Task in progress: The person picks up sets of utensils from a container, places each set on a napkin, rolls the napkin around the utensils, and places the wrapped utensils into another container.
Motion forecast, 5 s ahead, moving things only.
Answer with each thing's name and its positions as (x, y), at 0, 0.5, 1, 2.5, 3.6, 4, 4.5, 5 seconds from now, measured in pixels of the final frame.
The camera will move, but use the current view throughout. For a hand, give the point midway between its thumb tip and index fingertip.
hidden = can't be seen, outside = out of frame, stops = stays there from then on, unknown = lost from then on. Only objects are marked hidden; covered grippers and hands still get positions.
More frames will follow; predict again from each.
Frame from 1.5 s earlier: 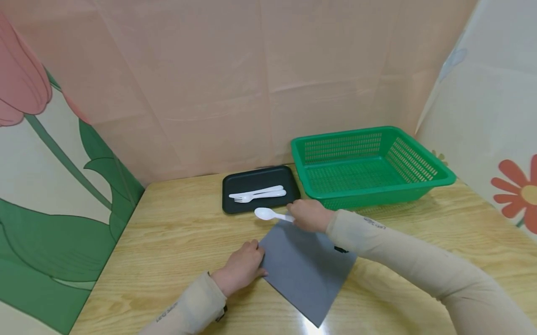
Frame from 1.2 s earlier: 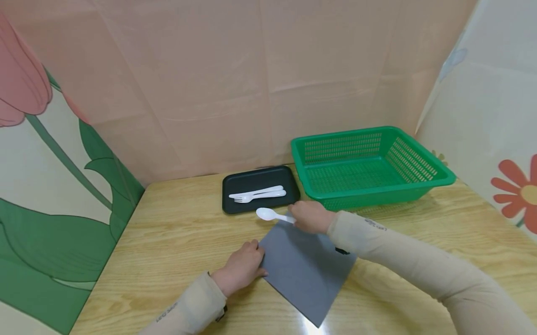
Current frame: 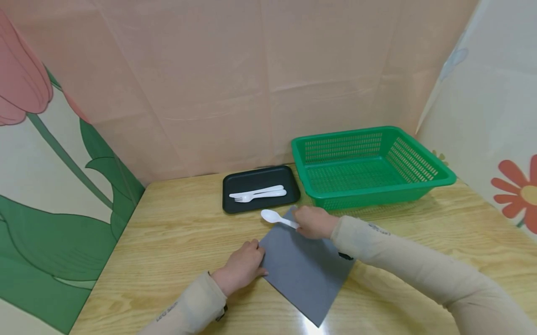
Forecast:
white plastic spoon: (284, 221) (286, 222) (288, 224) (294, 227) (292, 232) stops
right hand: (309, 227) (309, 228) (310, 232) (311, 238) (303, 243) stops

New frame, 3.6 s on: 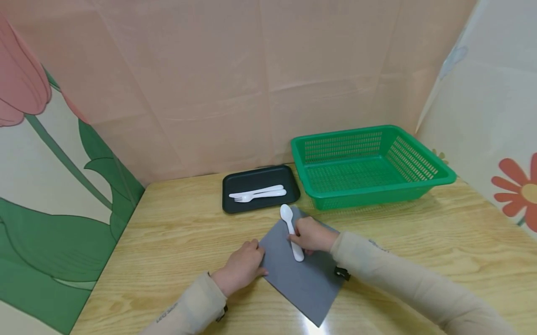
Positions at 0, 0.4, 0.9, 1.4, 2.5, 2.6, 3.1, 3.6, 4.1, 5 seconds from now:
right hand: (303, 243) (303, 244) (303, 244) (303, 244) (304, 241) (303, 238) (300, 230) (297, 220) (292, 212) (283, 200)

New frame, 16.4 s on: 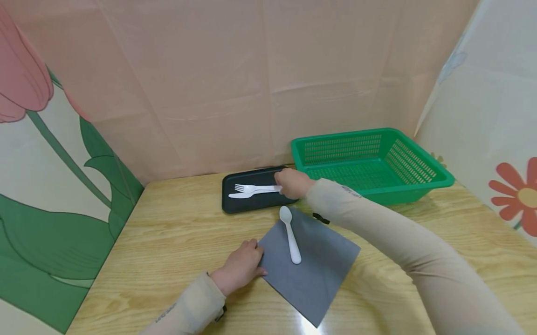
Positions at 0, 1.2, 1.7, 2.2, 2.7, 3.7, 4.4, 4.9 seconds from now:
white plastic fork: (263, 188) (266, 191) (267, 191) (267, 192) (268, 194) (271, 196) (274, 198) (274, 201)
right hand: (290, 191) (294, 195) (295, 195) (296, 197) (297, 198) (300, 202) (302, 205) (303, 207)

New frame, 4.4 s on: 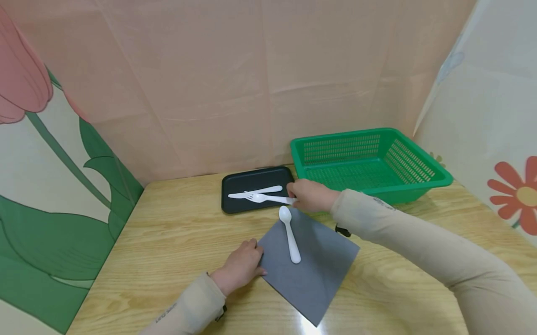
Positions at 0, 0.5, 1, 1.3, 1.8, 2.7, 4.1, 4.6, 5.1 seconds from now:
white plastic fork: (274, 198) (274, 201) (276, 202) (276, 203) (279, 204) (284, 206) (290, 210) stops
right hand: (302, 205) (303, 207) (304, 209) (305, 211) (307, 214) (311, 217) (314, 224) stops

